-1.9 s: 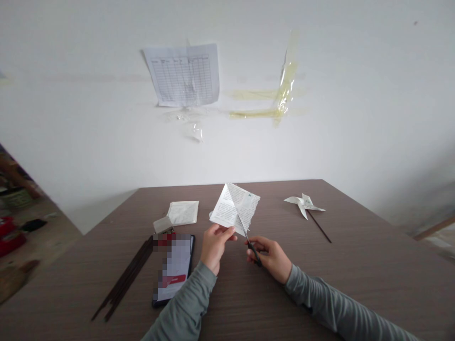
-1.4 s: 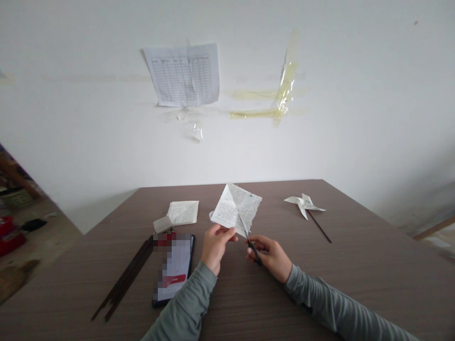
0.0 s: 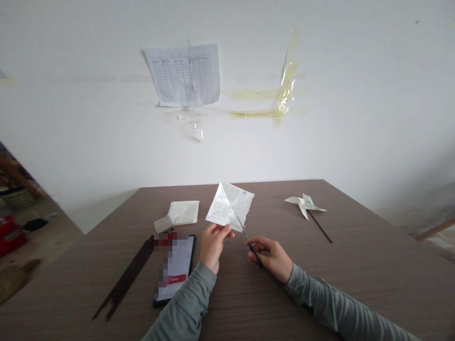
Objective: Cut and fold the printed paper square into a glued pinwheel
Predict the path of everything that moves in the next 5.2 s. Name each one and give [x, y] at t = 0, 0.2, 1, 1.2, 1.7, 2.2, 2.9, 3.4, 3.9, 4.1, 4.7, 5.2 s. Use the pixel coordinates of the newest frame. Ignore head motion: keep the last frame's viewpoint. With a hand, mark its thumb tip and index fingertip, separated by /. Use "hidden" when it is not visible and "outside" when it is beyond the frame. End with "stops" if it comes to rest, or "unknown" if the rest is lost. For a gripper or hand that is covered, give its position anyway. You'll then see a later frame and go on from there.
creased printed paper square: [230, 205] [234, 207] [246, 220] [249, 217] [247, 220] [247, 215] [244, 217] [245, 217] [227, 207] [223, 205] stops
black-handled scissors: [250, 243] [256, 241] [268, 224] [270, 222] [269, 223] [268, 223] [264, 224] [262, 226] [260, 231] [258, 237] [248, 249] [248, 249]
left hand: [236, 224]/[228, 225] [234, 224]/[229, 227] [235, 219]/[229, 225] [243, 225]/[235, 230] [240, 231]/[237, 233] [245, 230]/[240, 233] [250, 236]/[244, 236] [247, 236]/[242, 236] [235, 224]/[225, 233] [234, 222]/[224, 231] [232, 221]/[224, 227] [233, 222]/[225, 227]
right hand: [241, 253]/[243, 249] [247, 244]/[249, 239] [259, 228]/[264, 222] [260, 225]/[265, 220] [258, 227]/[264, 221] [257, 227]/[262, 221] [253, 229]/[260, 222] [251, 230]/[259, 224] [252, 234]/[252, 233] [249, 240]/[249, 238] [241, 257]/[243, 256] [241, 257]/[241, 256]

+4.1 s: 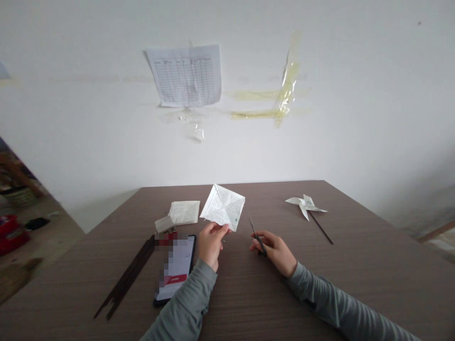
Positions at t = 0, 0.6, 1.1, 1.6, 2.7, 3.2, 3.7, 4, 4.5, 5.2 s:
black-handled scissors: [257, 238] [247, 249] stops
right hand: [249, 240]/[249, 239] [241, 257]/[242, 256] [241, 257]/[241, 256] [241, 257]/[241, 256] [240, 258]/[240, 256] stops

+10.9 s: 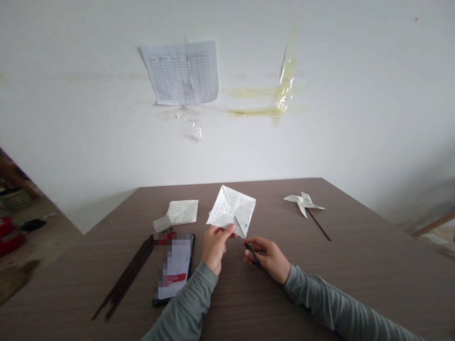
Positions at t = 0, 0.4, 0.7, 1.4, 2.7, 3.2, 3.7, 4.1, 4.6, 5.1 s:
creased printed paper square: [232, 209] [232, 209] [232, 209] [231, 209] [232, 209] [229, 208] [236, 213] [240, 219] [243, 216] [245, 222]
black-handled scissors: [247, 244] [247, 244] [247, 244] [247, 244] [247, 244] [248, 245] [260, 230] [268, 220] [270, 220] [265, 224]
left hand: [239, 222]/[230, 231] [238, 223]/[231, 229] [238, 223]/[230, 230] [237, 223]/[231, 228] [237, 225]/[231, 229] [235, 222]/[228, 227] [238, 221]/[229, 232] [239, 227]/[235, 232] [244, 230]/[239, 231] [244, 230]/[238, 235]

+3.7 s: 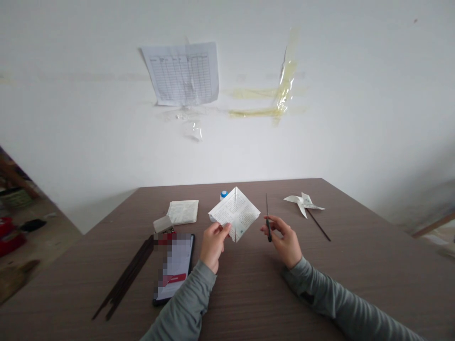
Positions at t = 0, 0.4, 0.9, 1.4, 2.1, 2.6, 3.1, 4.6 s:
creased printed paper square: [235, 213] [239, 219] [243, 216] [245, 222] [246, 220] [243, 217] [231, 208] [225, 205]
black-handled scissors: [260, 230] [268, 220] [270, 220] [265, 224] [267, 223] [266, 223] [259, 232] [249, 248]
left hand: [238, 220]/[228, 232] [239, 227]/[234, 232] [244, 230]/[239, 231] [244, 230]/[238, 235] [242, 233]/[238, 233] [244, 233]/[238, 231] [233, 225]/[227, 228] [230, 221]/[221, 226]

